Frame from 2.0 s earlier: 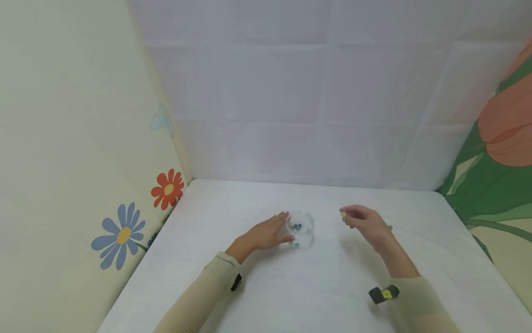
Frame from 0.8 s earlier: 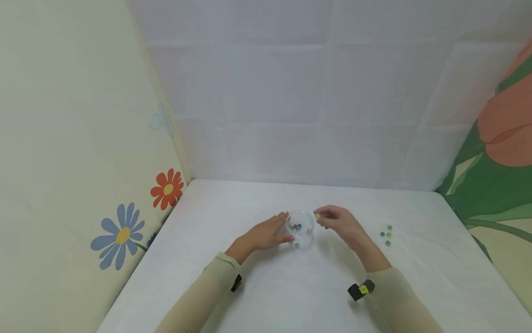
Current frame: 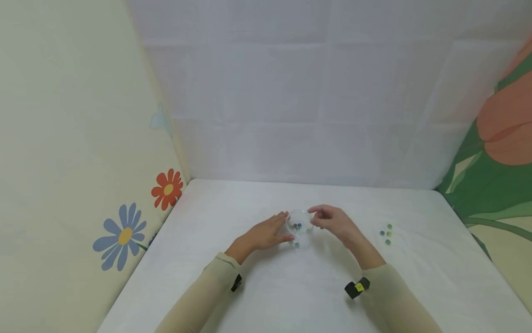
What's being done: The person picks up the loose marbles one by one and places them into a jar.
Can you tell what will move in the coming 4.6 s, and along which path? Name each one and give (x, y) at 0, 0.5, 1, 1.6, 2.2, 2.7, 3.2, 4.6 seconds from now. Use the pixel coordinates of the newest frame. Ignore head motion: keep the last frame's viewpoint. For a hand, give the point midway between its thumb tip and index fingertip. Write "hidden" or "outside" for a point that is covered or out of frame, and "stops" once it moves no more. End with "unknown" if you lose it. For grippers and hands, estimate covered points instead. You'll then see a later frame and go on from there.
teal glass marble: (388, 242) (388, 242) (388, 242) (388, 242) (388, 242) (388, 242) (388, 242) (385, 229)
right hand: (301, 216) (308, 216) (321, 219) (353, 229) (376, 239) (380, 242) (378, 243) (376, 231)

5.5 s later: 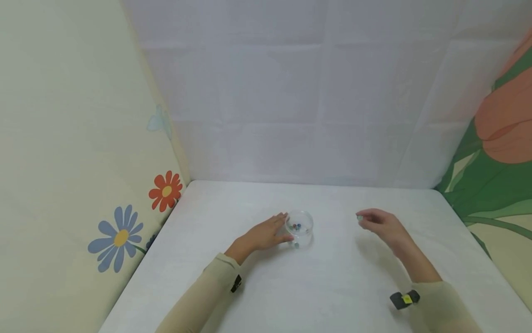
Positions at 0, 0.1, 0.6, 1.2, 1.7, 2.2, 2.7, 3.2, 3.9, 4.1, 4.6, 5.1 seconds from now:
teal glass marble: (360, 218) (358, 218) (345, 217) (335, 213) (327, 211) (319, 211) (310, 213) hidden hidden hidden hidden hidden
right hand: (349, 217) (346, 217) (335, 216) (324, 213) (316, 212) (308, 212) (299, 215) (295, 214) (307, 217) (313, 218) (332, 219) (355, 218)

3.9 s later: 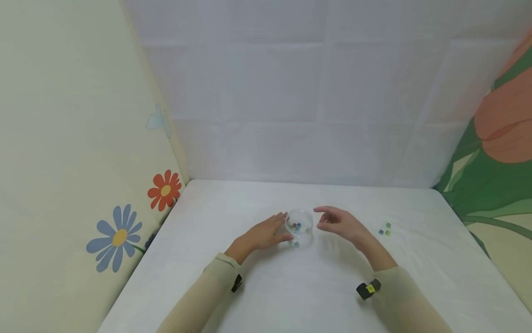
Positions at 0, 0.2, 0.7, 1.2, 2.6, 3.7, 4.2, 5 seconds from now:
right hand: (307, 217) (313, 217) (331, 218) (355, 218) (378, 223) (382, 225) stops

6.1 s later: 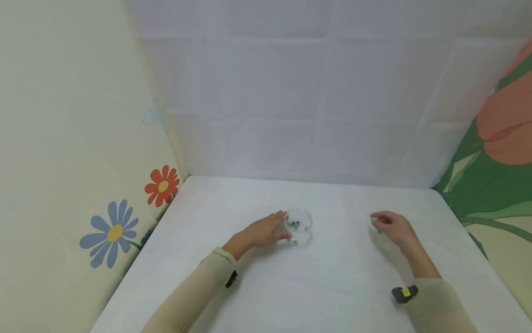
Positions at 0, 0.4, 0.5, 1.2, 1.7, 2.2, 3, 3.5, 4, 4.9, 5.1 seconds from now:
green glass marble: (373, 218) (368, 220) (367, 220) (358, 220) (349, 219) (339, 217) (326, 215) (318, 215) (312, 215) hidden hidden
right hand: (364, 218) (358, 219) (357, 219) (347, 219) (338, 219) (329, 216) (316, 215) (308, 215) (301, 215) (297, 216) (297, 215)

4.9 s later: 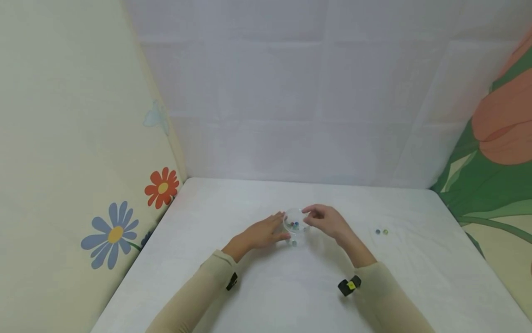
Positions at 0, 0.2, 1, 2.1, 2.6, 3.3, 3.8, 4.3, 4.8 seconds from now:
right hand: (295, 216) (295, 216) (319, 217) (365, 222) (377, 225) (378, 231) (378, 232) (379, 231) (380, 228)

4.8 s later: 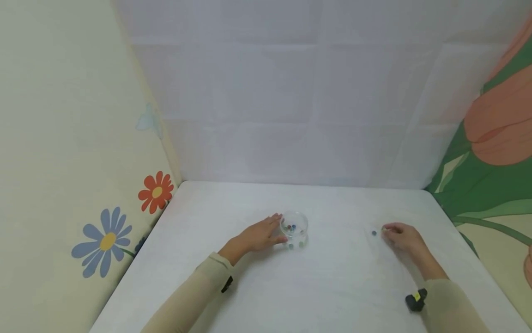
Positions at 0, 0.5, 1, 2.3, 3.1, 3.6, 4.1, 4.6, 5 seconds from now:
yellow-green glass marble: (384, 229) (376, 224) (364, 220) (337, 216) (319, 214) (310, 215) (304, 216) hidden hidden
right hand: (376, 229) (366, 223) (354, 218) (328, 214) (311, 214) (302, 215) (295, 217) stops

